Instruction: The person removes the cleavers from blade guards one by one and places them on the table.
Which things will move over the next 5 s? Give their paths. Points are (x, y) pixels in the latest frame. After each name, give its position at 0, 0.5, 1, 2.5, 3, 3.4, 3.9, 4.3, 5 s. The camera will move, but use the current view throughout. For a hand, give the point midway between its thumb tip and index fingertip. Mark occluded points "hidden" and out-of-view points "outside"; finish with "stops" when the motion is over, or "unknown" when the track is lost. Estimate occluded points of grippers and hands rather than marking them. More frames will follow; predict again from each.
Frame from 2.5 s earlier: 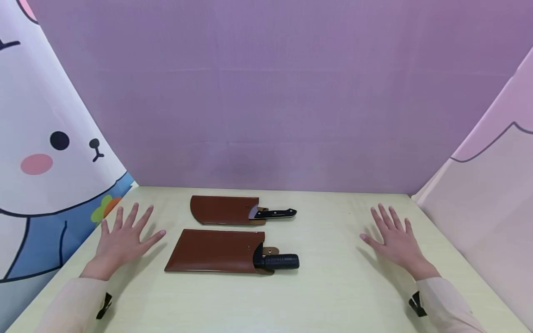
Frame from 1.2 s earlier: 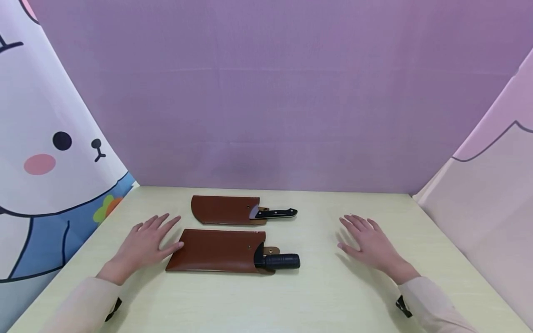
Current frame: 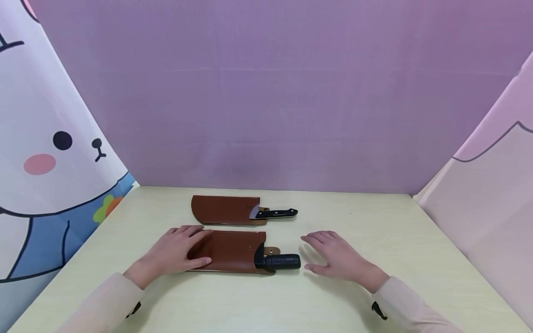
left hand: (210, 245) (217, 249) (221, 253) stops
right hand: (302, 252) (287, 258) (274, 262) (267, 264) (269, 264) (270, 263) (271, 263) stops

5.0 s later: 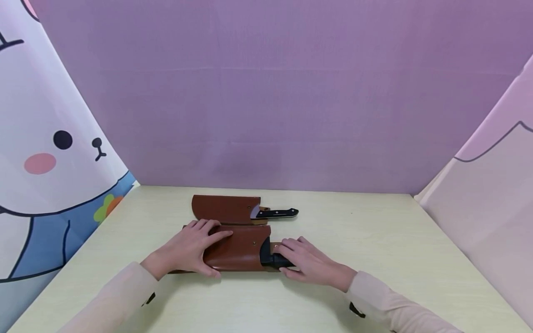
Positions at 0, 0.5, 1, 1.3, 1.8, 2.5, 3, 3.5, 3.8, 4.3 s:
black-bladed cleaver: (266, 253) (267, 254) (268, 253) (269, 253) (270, 253) (274, 253) (276, 253) (278, 253) (281, 253) (284, 254)
right hand: (276, 262) (278, 263) (280, 264) (281, 264) (284, 264) (289, 263) (292, 264) (296, 264) (298, 264) (302, 265)

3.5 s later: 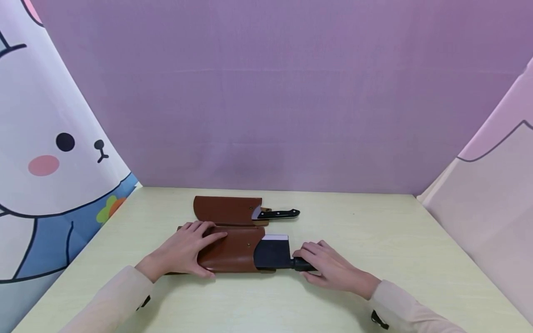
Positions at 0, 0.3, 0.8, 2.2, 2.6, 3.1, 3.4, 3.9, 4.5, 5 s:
black-bladed cleaver: (279, 254) (282, 254) (285, 255) (296, 255) (300, 255) (305, 256) (308, 256) (314, 256) (323, 254) (331, 255)
right hand: (297, 265) (299, 265) (303, 266) (316, 266) (320, 266) (325, 267) (328, 267) (336, 267) (345, 267) (354, 268)

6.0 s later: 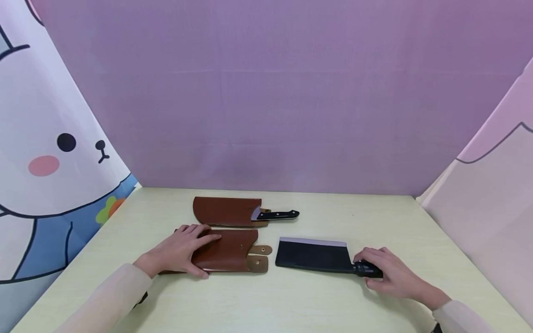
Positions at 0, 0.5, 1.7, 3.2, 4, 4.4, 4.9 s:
black-bladed cleaver: (336, 259) (334, 258) (332, 256) (325, 255) stops
right hand: (359, 272) (359, 270) (357, 267) (327, 241) (300, 224) (290, 216) (280, 214)

